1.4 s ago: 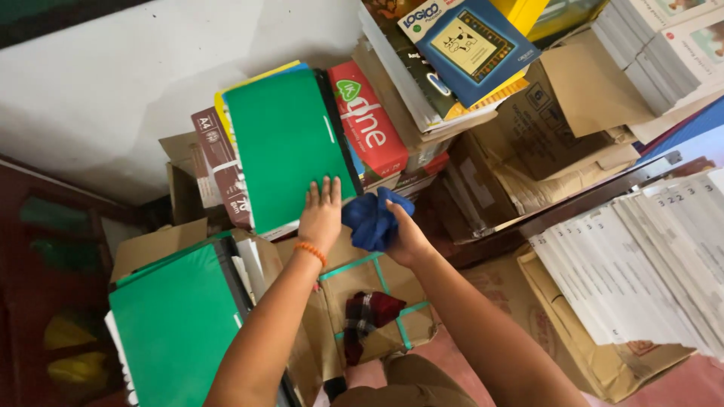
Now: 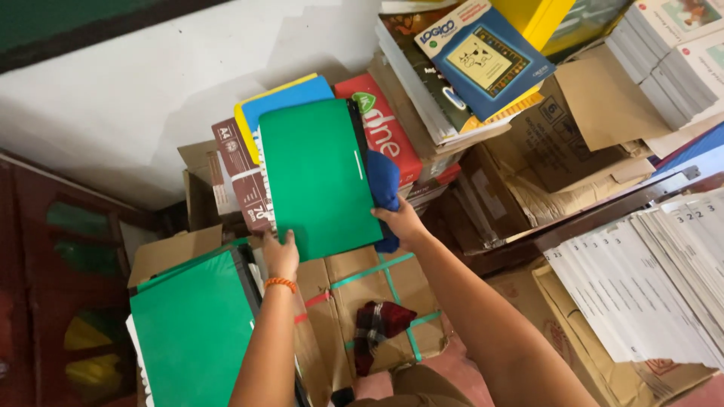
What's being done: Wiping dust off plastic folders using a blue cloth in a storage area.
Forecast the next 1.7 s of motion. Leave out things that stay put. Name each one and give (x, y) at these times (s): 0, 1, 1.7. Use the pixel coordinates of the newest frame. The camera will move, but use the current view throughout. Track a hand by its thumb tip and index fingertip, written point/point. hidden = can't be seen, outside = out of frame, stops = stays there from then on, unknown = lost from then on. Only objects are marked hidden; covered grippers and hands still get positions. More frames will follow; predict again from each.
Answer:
green plastic folder: (320, 179) (374, 266) (442, 394)
blue cloth: (385, 198) (460, 308) outside
left hand: (295, 231)/(273, 230) (328, 298)/(334, 286) (385, 400)/(386, 379)
right hand: (366, 213)/(375, 198) (416, 365)/(430, 331) outside

